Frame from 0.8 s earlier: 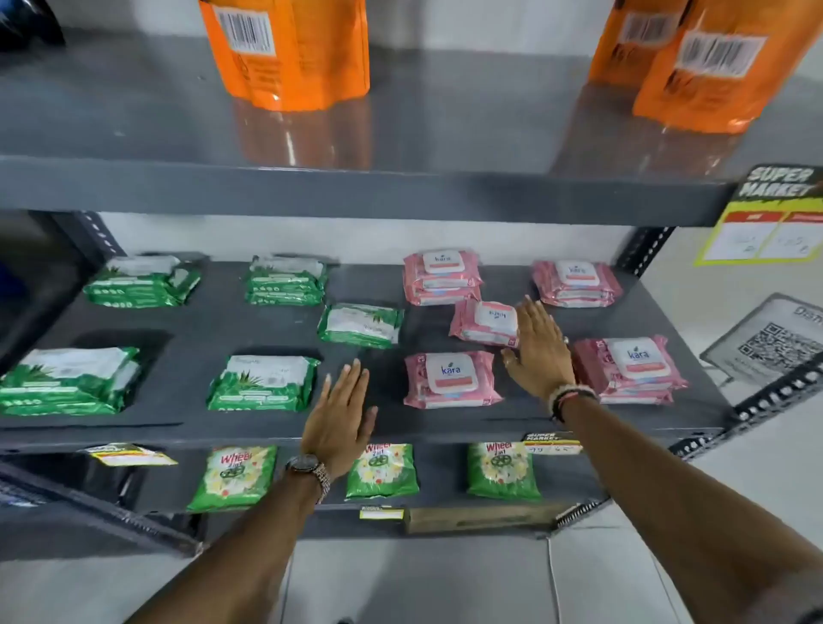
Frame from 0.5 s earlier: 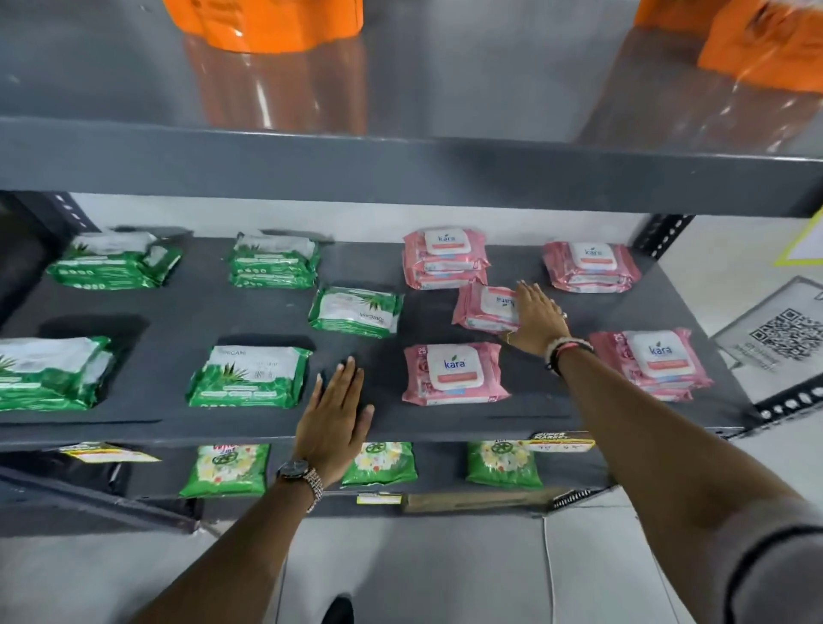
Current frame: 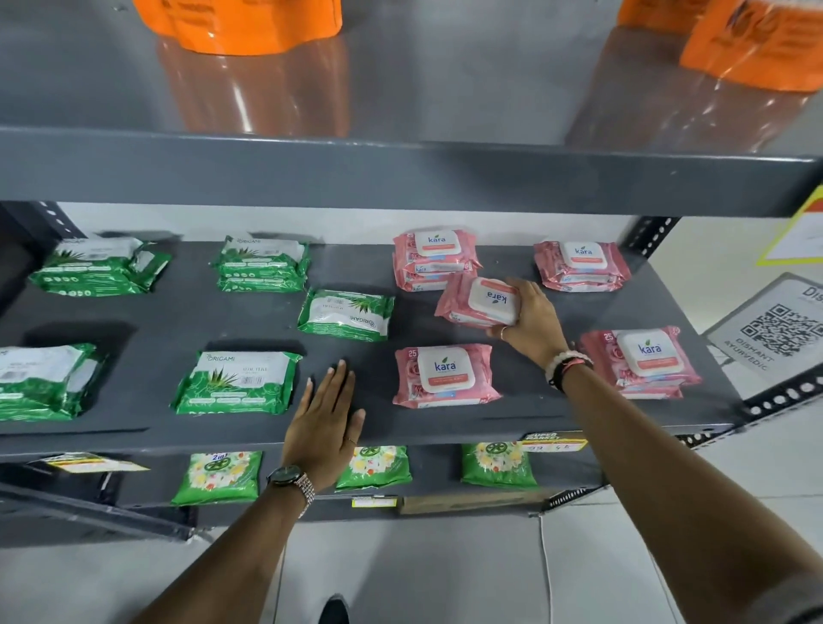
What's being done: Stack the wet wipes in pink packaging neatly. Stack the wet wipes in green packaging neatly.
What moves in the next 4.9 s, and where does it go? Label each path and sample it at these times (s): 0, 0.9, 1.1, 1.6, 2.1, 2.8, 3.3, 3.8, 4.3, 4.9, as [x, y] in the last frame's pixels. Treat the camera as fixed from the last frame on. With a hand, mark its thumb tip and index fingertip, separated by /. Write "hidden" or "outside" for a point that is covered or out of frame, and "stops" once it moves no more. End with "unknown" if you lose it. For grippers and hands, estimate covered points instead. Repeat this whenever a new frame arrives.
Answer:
pink wet wipes pack: [480, 301] [437, 360] [438, 362] [449, 365] [448, 358] [439, 363] stops
green wet wipes pack: [346, 314] [346, 314] [346, 314] [346, 314] [346, 314] [346, 314] [333, 313] [217, 366] [212, 372] [216, 377]
left hand: [360, 405]/[348, 373] [361, 406]/[349, 372] [364, 405]/[349, 375] [362, 405]/[349, 376] [361, 409]/[349, 379] [218, 374]/[207, 345] [158, 398]/[163, 367] [152, 401]/[162, 373] stops
right hand: [490, 332]/[507, 284] [431, 373]/[451, 325] [410, 358]/[455, 327] [476, 354]/[417, 345] [440, 375]/[439, 326] [369, 348]/[378, 313] [330, 345]/[355, 288] [211, 395]/[230, 331] [189, 381]/[225, 324] [246, 365]/[182, 363]

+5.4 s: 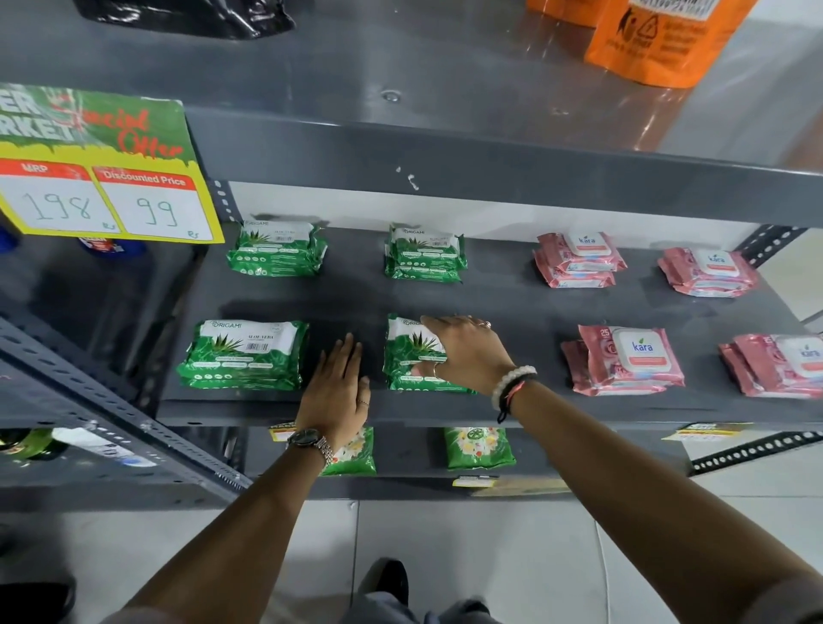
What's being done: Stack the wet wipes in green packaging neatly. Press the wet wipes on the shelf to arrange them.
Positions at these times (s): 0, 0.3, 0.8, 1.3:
left hand: [363, 378]/[355, 350] [364, 378]/[355, 351] [421, 321]/[409, 295] [459, 323]/[440, 298]
right hand: [411, 368]/[423, 315] [414, 374]/[422, 320] [534, 315]/[545, 291] [605, 321]/[597, 317]

